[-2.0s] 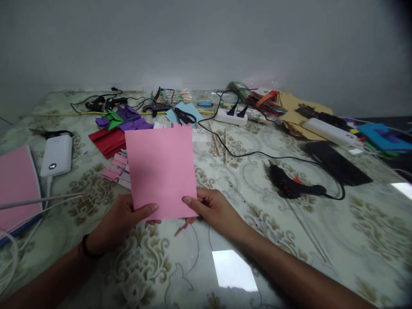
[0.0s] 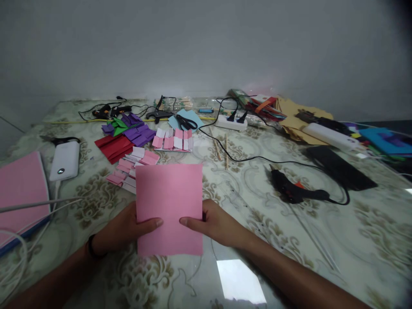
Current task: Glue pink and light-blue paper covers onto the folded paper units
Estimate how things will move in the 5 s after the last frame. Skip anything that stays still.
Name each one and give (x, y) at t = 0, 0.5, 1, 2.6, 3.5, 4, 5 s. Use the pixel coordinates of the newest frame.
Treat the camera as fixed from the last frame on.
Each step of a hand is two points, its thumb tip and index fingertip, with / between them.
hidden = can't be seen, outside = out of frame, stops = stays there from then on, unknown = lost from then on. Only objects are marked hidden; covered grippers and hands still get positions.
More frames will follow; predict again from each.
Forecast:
pink paper sheet: (169, 210) (172, 212) (171, 215) (174, 202) (172, 226) (174, 245) (176, 252)
left hand: (163, 222)/(166, 210) (159, 208)/(156, 214) (156, 204)/(153, 213) (160, 217)/(153, 226) (161, 218)/(161, 225) (161, 213)/(164, 218) (157, 205)/(162, 213)
right hand: (179, 220)/(188, 228) (180, 220)/(178, 222) (180, 218)/(187, 228) (182, 205)/(182, 212) (182, 215)/(187, 226) (181, 218)/(185, 228) (181, 211)/(184, 220)

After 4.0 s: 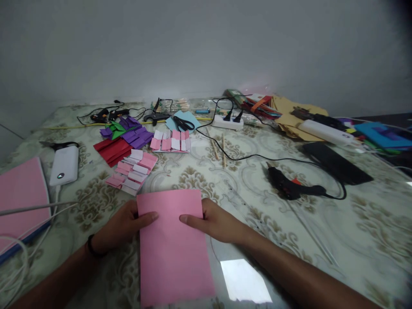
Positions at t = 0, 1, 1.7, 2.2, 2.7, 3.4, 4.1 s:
pink paper sheet: (174, 245) (176, 252) (172, 255) (172, 257) (166, 262) (174, 199) (161, 190)
left hand: (160, 214)/(163, 220) (155, 207)/(161, 214) (155, 205)/(152, 216) (154, 203)/(143, 218) (156, 209)/(144, 224) (150, 201)/(153, 197) (144, 195)/(144, 192)
right hand: (179, 218)/(184, 229) (180, 211)/(183, 220) (182, 201)/(194, 213) (183, 201)/(191, 212) (178, 214)/(187, 223) (208, 170)/(207, 181) (193, 186)/(196, 203)

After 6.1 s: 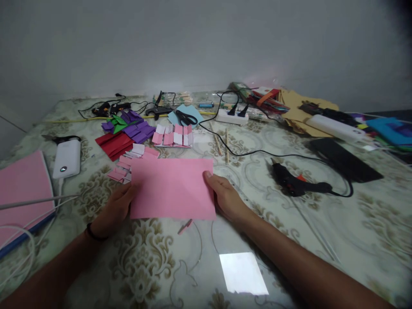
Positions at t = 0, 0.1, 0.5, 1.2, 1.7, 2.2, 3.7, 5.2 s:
pink paper sheet: (173, 189) (171, 189) (177, 194) (178, 203) (170, 208) (168, 221) (184, 254) (181, 213)
left hand: (143, 183)/(132, 199) (142, 183)/(131, 199) (150, 188)/(140, 205) (145, 188)/(142, 201) (144, 185)/(144, 193) (145, 189)/(143, 199) (155, 197)/(149, 207) (150, 187)/(142, 199)
right hand: (204, 171)/(197, 190) (203, 173)/(199, 193) (205, 169)/(196, 183) (206, 168)/(205, 183) (195, 181)/(199, 194) (188, 203)/(196, 210) (182, 220)/(194, 225) (189, 187)/(201, 199)

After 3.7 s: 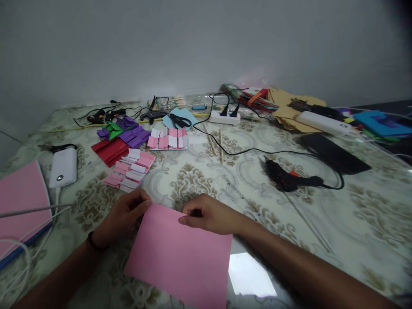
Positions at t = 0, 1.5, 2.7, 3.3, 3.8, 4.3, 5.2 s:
pink paper sheet: (182, 256) (178, 215) (178, 209) (169, 210) (169, 202) (170, 194) (171, 185)
left hand: (152, 200)/(147, 211) (147, 191)/(139, 204) (152, 200)/(143, 213) (149, 194)/(143, 204) (150, 197)/(153, 201) (148, 196)/(147, 207) (150, 199)/(146, 212)
right hand: (179, 222)/(192, 226) (184, 189)/(197, 200) (186, 189)/(191, 200) (181, 202)/(191, 210) stops

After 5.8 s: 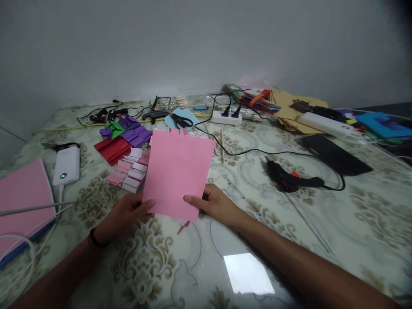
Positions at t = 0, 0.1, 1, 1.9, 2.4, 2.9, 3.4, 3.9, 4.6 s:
pink paper sheet: (178, 176) (177, 175) (179, 177) (186, 177) (177, 174) (179, 177) (181, 175) (166, 175) (151, 177)
left hand: (155, 201)/(147, 216) (155, 201)/(149, 216) (155, 204)/(148, 214) (156, 205)/(147, 218) (155, 208)/(144, 216) (159, 213)/(153, 213) (158, 210)/(151, 223) (158, 214)/(157, 209) (165, 225)/(165, 219)
right hand: (184, 197)/(190, 206) (184, 196)/(189, 205) (180, 209)/(181, 203) (179, 221)/(181, 219) unknown

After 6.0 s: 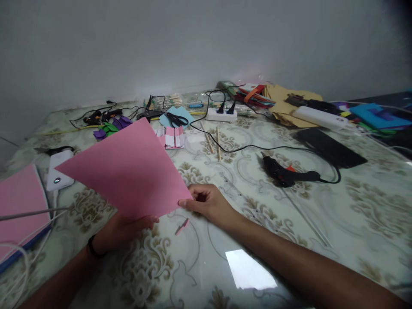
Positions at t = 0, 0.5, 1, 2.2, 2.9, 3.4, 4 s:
pink paper sheet: (132, 174) (162, 172) (162, 186) (166, 221) (177, 243) stops
left hand: (152, 218)/(152, 224) (151, 205)/(150, 223) (149, 204)/(146, 219) (152, 209)/(153, 210) (157, 213)/(149, 228) (150, 202)/(141, 220) (151, 204)/(143, 220)
right hand: (176, 204)/(190, 207) (178, 202)/(189, 207) (179, 209)/(190, 215) (178, 225)/(190, 224) (175, 214)/(190, 219) (176, 215)/(182, 217) (177, 212)/(177, 214)

